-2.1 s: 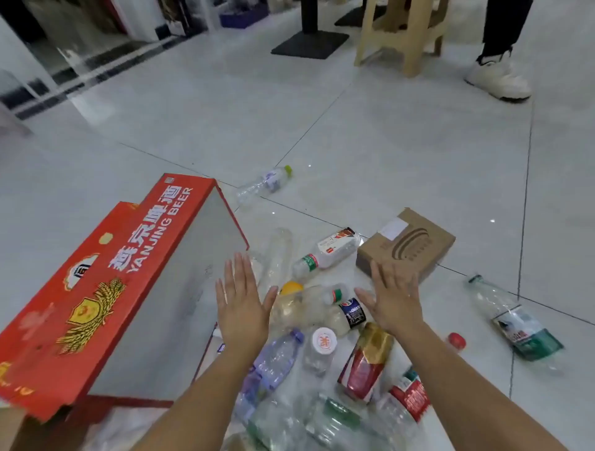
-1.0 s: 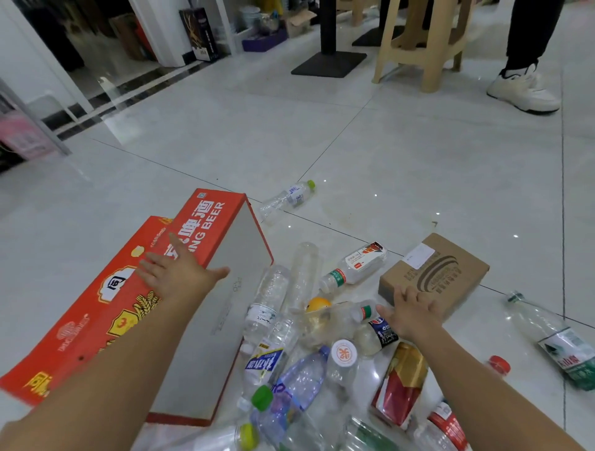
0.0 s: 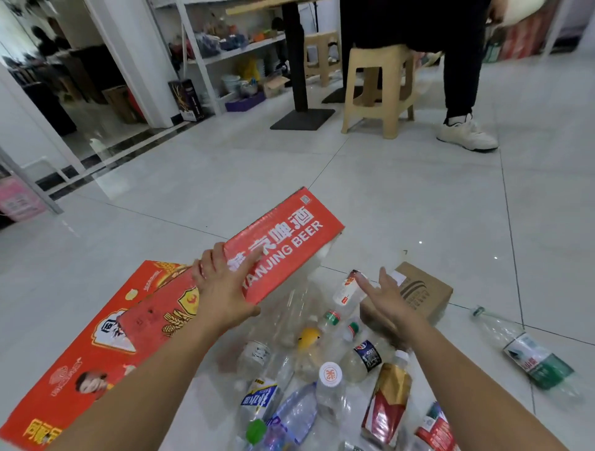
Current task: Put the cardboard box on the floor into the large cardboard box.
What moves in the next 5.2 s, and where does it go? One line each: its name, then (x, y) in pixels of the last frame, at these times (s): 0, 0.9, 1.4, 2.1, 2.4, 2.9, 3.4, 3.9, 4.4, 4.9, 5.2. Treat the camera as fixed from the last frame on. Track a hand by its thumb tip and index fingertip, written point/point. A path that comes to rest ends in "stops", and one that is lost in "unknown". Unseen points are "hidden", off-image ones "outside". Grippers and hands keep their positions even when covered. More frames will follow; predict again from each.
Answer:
red Yanjing Beer carton: (237, 274) (384, 220) hidden hidden hidden hidden hidden hidden hidden hidden hidden
left hand: (262, 307)/(259, 246) (278, 195)/(263, 222) outside unknown
right hand: (354, 272)/(380, 265) (503, 201)/(505, 220) unknown

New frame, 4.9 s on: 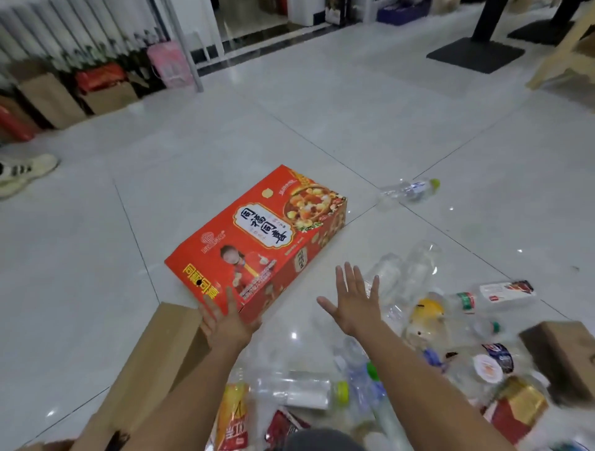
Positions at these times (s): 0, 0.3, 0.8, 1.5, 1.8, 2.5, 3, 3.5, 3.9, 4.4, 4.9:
red porridge gift box: (260, 240) (260, 240) (269, 236) (288, 246) (285, 239) (271, 240) (439, 171) hidden hidden hidden hidden
left hand: (261, 314)/(225, 283) (279, 319)/(250, 293) (277, 289)/(270, 299) (256, 304)/(244, 293) (231, 286)/(227, 270) (177, 290)/(182, 261) (319, 103)/(331, 84) unknown
right hand: (323, 294)/(339, 264) (319, 295)/(334, 266) (325, 297)/(342, 268) (327, 292)/(349, 266) (334, 280)/(361, 262) (384, 245)/(395, 256) outside unknown

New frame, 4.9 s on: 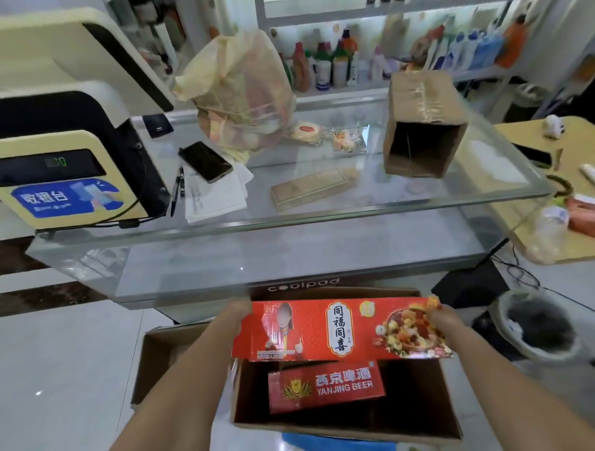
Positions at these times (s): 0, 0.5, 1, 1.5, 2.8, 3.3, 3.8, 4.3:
left hand: (251, 316)/(256, 315) (267, 320)/(255, 296) (341, 326)/(332, 291) outside/(560, 424) outside outside outside outside
right hand: (427, 311)/(425, 318) (394, 314)/(413, 299) (425, 333)/(442, 308) outside outside outside outside outside

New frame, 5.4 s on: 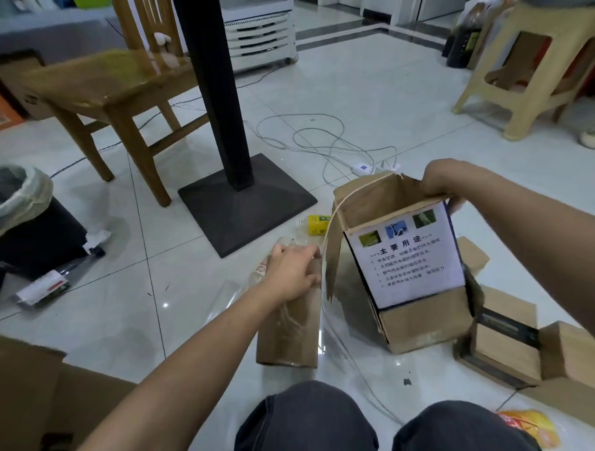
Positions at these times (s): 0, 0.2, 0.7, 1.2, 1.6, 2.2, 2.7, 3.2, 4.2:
narrow taped brown box: (290, 316) (303, 282) (301, 260) hidden hidden hidden hidden hidden hidden
brown box with printed white sheet: (400, 260) (423, 251) outside hidden hidden hidden hidden hidden hidden
left hand: (321, 268)/(317, 253) (317, 246)/(307, 245) (315, 138)/(296, 128) unknown
right hand: (434, 196)/(439, 204) (464, 172)/(478, 175) outside unknown

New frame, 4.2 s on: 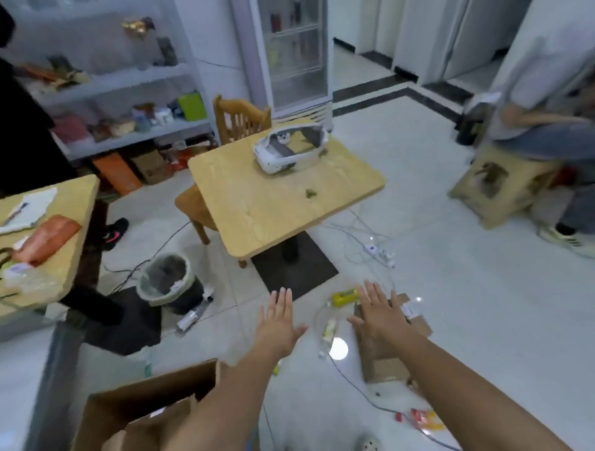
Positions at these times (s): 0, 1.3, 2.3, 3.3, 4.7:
small brown box with white label: (412, 314) (412, 314) (418, 319) (438, 359) (158, 432)
small brown box with black tape: (429, 379) (429, 379) (429, 379) (467, 384) (225, 329)
left hand: (306, 318)/(287, 287) (420, 356)/(436, 351) (410, 340)/(424, 335) (415, 364)/(423, 368) outside/(202, 433)
right hand: (344, 311)/(359, 282) (434, 403)/(454, 375) (443, 387)/(448, 367) (446, 375)/(471, 384) (199, 378)/(195, 332)

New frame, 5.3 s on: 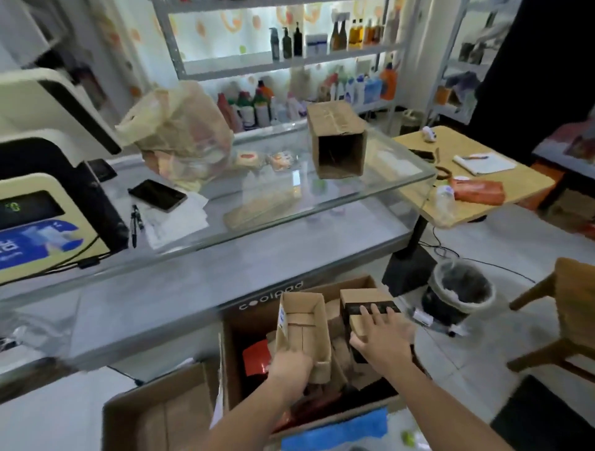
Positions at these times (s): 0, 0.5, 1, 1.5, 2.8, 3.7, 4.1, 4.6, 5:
small brown box with white label: (303, 335) (335, 332) (335, 332) hidden hidden hidden hidden hidden hidden
small brown box with black tape: (368, 321) (359, 337) (359, 337) (359, 337) hidden hidden hidden hidden hidden
left hand: (295, 373)/(302, 368) (328, 363)/(323, 325) (362, 309)/(343, 282) (541, 450)/(549, 404) outside outside outside outside outside
right hand: (348, 329)/(361, 303) (341, 326)/(341, 307) (388, 303)/(385, 279) outside outside outside outside outside outside

